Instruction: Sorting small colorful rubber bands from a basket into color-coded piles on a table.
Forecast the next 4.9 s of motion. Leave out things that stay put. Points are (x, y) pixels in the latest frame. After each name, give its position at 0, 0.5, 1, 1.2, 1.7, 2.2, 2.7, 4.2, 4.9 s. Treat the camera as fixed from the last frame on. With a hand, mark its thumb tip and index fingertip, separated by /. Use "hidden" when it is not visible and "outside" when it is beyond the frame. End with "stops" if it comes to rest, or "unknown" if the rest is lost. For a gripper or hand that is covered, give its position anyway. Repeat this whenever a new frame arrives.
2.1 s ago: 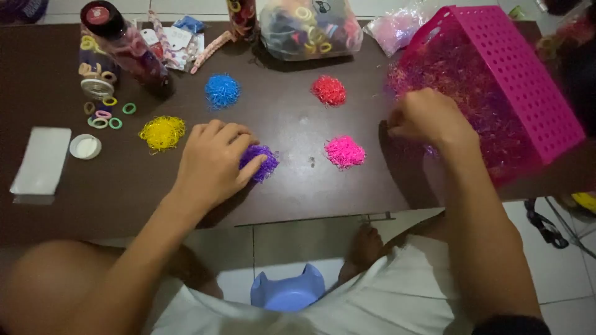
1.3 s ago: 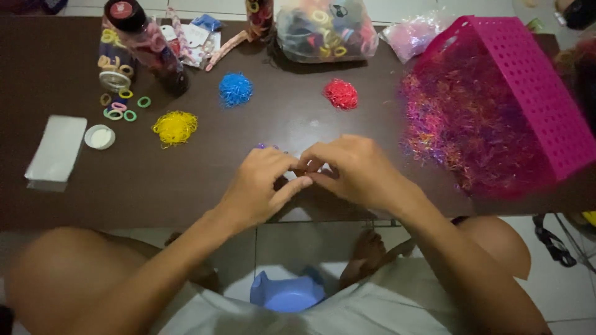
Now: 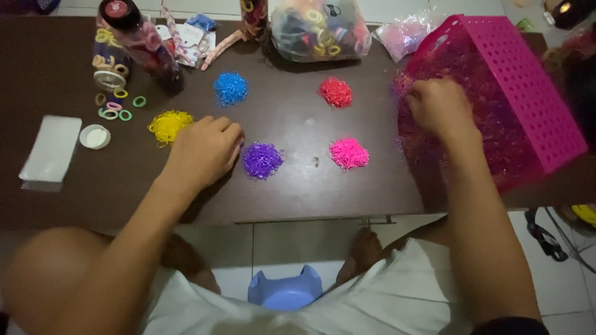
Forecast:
small pink rubber band: hidden hidden (415, 107) (407, 106) (299, 167) (321, 143) hidden hidden hidden
small blue rubber band: hidden hidden hidden hidden (296, 167) (225, 86) hidden hidden hidden
left hand: (237, 143)/(233, 139) (237, 147)/(239, 138) (237, 146)/(238, 137) (237, 140)/(234, 137) (296, 166)/(291, 168) (223, 88)/(220, 89) (227, 95)/(220, 87) (289, 164)/(279, 138) (290, 165)/(280, 138)
right hand: (412, 101)/(412, 97) (423, 117)/(418, 109) (422, 113)/(418, 107) (412, 111)/(409, 101) (299, 173)/(309, 167) (319, 141)/(329, 141) (379, 103)/(379, 98) (410, 93)/(412, 88) (409, 90)/(411, 85)

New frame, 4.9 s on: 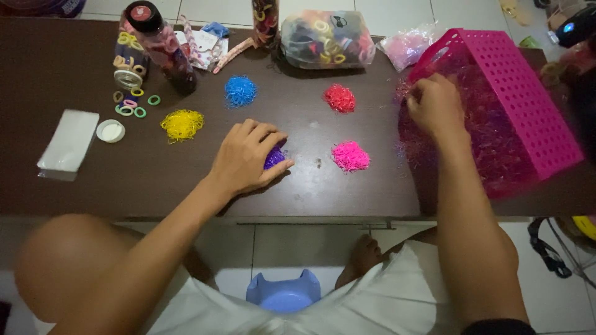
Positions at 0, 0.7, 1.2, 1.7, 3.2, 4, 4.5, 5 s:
left hand: (293, 163)/(284, 138) (293, 161)/(283, 138) (293, 162)/(283, 139) (296, 158)/(288, 132) (280, 168)/(271, 134) (275, 177)/(275, 136) stops
right hand: (410, 98)/(412, 94) (400, 98)/(400, 90) (392, 98)/(398, 94) (376, 102)/(373, 98) (367, 113)/(367, 107) (390, 113)/(387, 107) (318, 136)/(327, 112) (386, 110)/(393, 106)

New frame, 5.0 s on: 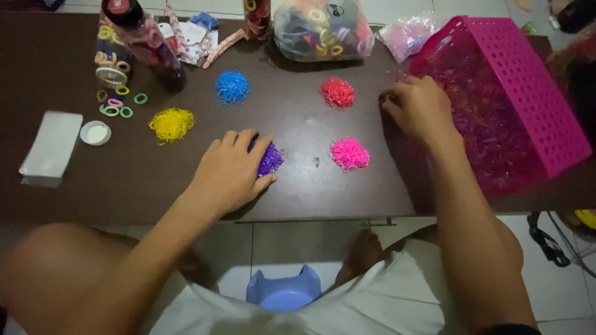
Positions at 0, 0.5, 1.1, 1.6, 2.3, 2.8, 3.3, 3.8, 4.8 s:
left hand: (270, 177)/(269, 138) (270, 176)/(268, 136) (281, 168)/(278, 136) (286, 164)/(282, 146) (284, 161)/(282, 150) (284, 162)/(283, 149) (285, 163)/(284, 147) (284, 163)/(282, 138) (281, 154)/(273, 124)
right hand: (386, 104)/(393, 99) (365, 138)/(361, 138) (323, 151)/(329, 138) (335, 141)/(342, 137) (337, 142)/(343, 148) (333, 144)/(338, 146) (333, 139)/(333, 137) (417, 99)/(412, 92) (397, 113)/(406, 105)

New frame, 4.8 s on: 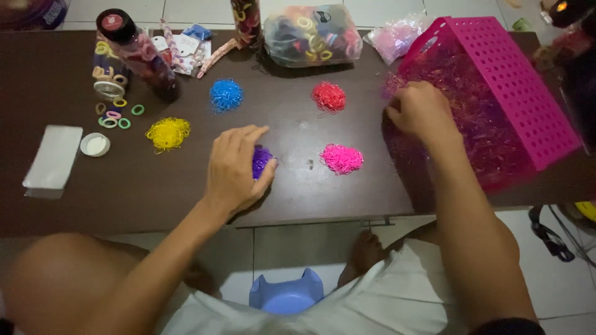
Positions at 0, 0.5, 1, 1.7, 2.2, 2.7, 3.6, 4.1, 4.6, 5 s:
left hand: (274, 159)/(266, 130) (240, 136)/(238, 120) (243, 136)/(242, 123) (247, 138)/(248, 127) (248, 138)/(250, 128) (249, 135)/(250, 128) (282, 159)/(280, 140) (279, 158)/(276, 156) (257, 152)/(253, 151) (256, 153)/(254, 145)
right hand: (389, 114)/(397, 106) (408, 105)/(407, 100) (343, 124)/(341, 118) (385, 90)/(383, 84) (382, 91)/(384, 87) (388, 107)/(394, 100) (343, 133)/(341, 129) (309, 150)/(305, 144) (409, 87)/(407, 83) (394, 81)/(399, 81)

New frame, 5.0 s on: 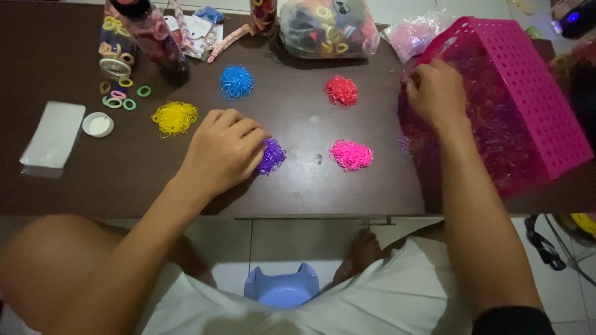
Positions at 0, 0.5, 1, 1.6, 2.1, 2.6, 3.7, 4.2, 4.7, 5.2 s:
small yellow rubber band: hidden hidden (294, 157) (282, 144) hidden hidden hidden hidden hidden hidden
left hand: (267, 144)/(265, 136) (268, 143)/(267, 134) (294, 159)/(294, 154) (281, 146)/(280, 143) (177, 106)/(164, 105) (290, 173)/(285, 130) (292, 171)/(289, 135) (289, 168)/(288, 135) (289, 170)/(286, 136) (323, 96)/(323, 78)
right hand: (409, 79)/(414, 81) (410, 77)/(413, 73) (298, 158)/(294, 156) (308, 143)/(304, 139) (427, 92)/(419, 87) (436, 104)/(426, 97) (434, 88)/(435, 93) (431, 100)/(428, 92) (416, 81)/(410, 72) (354, 92)/(356, 65)

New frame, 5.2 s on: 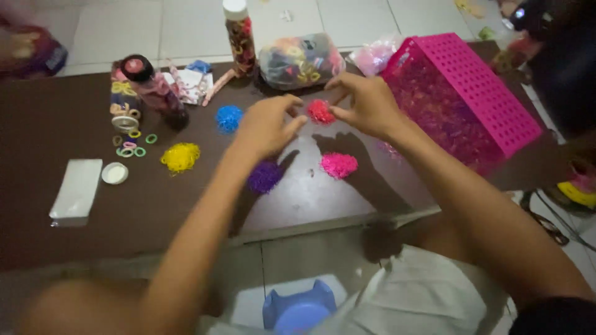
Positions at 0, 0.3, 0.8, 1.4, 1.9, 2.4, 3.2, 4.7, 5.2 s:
small blue rubber band: hidden (321, 115) (230, 104) hidden hidden hidden hidden hidden hidden
left hand: (304, 119)/(302, 104) (320, 118)/(319, 113) (229, 105)/(227, 103) (225, 110)/(228, 101) (325, 146)/(323, 138) (311, 124)/(309, 114) (323, 142)/(326, 120) (355, 156)/(340, 117) (351, 158)/(340, 125)
right hand: (330, 112)/(327, 90) (329, 118)/(321, 100) (370, 91)/(368, 80) (363, 106)/(359, 107) (384, 92)/(369, 98) (356, 102)/(366, 102) (384, 79)/(373, 82) (359, 121)/(357, 115) (361, 119)/(360, 115)

